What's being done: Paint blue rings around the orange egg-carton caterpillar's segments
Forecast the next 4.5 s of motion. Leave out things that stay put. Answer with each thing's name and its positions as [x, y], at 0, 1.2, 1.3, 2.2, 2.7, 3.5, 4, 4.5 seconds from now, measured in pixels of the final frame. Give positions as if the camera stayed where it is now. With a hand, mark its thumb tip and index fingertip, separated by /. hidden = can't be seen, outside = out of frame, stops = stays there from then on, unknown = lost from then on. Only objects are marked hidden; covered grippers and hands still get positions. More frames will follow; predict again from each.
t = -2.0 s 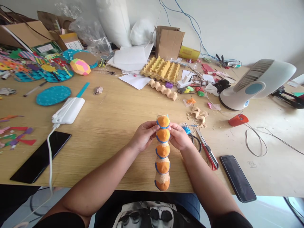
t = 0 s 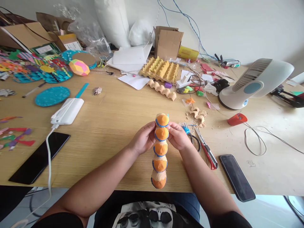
orange egg-carton caterpillar with blue rings: [161, 149] [158, 151] [158, 151] [156, 149] [154, 144] [153, 148] stops
thin blue brush-like tool: [168, 117] [173, 117] [172, 117] [173, 117] [179, 118] [175, 124] [179, 126] [177, 127]
left hand: [156, 121]/[162, 123] [160, 124]/[163, 125] [160, 124]/[163, 126] [158, 123]/[163, 124] [153, 119]/[156, 120] [155, 122]/[157, 125] [155, 122]/[157, 125] [156, 123]/[160, 124]
right hand: [167, 126]/[165, 126] [166, 128]/[165, 127] [166, 128]/[165, 127] [168, 125]/[165, 125] [182, 114]/[174, 115] [180, 121]/[175, 127] [170, 125]/[171, 127] [166, 126]/[168, 127]

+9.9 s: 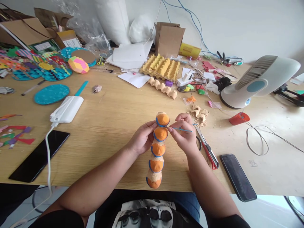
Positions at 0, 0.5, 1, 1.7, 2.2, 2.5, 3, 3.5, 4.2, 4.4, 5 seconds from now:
orange egg-carton caterpillar with blue rings: [158, 149] [159, 150] [160, 150] [161, 149] [161, 150] [162, 150] [159, 149] [160, 151] [156, 154] [156, 154] [151, 155]
right hand: [168, 127]/[170, 129] [168, 126]/[169, 129] [168, 128]/[169, 130] [169, 127]/[169, 131] [168, 128]/[169, 131] [169, 127]/[170, 131] [174, 125]/[176, 129] [168, 128]/[169, 130] [170, 128]/[170, 130] [170, 127]/[170, 129] [171, 127]/[173, 129]

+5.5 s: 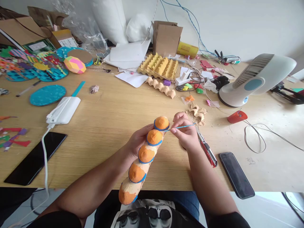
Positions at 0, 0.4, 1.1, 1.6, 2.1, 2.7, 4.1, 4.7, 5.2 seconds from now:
orange egg-carton caterpillar with blue rings: [146, 155] [145, 154] [152, 150] [161, 150] [169, 154] [170, 154] [165, 156] [164, 153] [158, 150]
thin blue brush-like tool: [180, 127] [181, 126] [183, 121] [176, 126] stops
left hand: [156, 124]/[159, 125] [155, 124]/[160, 125] [154, 120]/[156, 122] [156, 124]/[160, 124] [158, 128]/[160, 128] [159, 130]/[158, 130] [153, 123]/[156, 129] [152, 121]/[158, 126] [155, 125]/[160, 125]
right hand: [169, 129]/[172, 129] [170, 127]/[171, 128] [182, 115]/[175, 124] [167, 124]/[165, 124] [168, 125]/[166, 125] [167, 125]/[166, 125] [166, 127]/[165, 126] [167, 125]/[166, 125] [165, 124]/[164, 125]

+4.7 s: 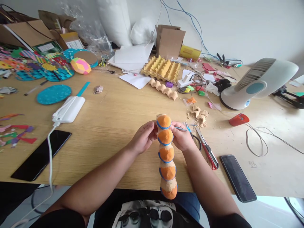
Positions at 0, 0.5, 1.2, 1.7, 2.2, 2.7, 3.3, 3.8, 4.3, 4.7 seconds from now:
orange egg-carton caterpillar with blue rings: [166, 154] [160, 150] [158, 151] [158, 152] [157, 150] [158, 150] stops
left hand: [155, 122]/[160, 127] [158, 126]/[162, 126] [158, 126]/[161, 126] [158, 127]/[163, 126] [157, 125]/[160, 124] [157, 125]/[160, 124] [158, 126]/[160, 125] [158, 127]/[160, 125] stops
right hand: [169, 126]/[168, 126] [168, 125]/[166, 126] [173, 131]/[171, 132] [170, 132]/[170, 133] [168, 129]/[170, 131] [168, 130]/[169, 130] [168, 129]/[167, 129] [168, 129]/[166, 130] [168, 130]/[166, 130] [171, 127]/[170, 128]

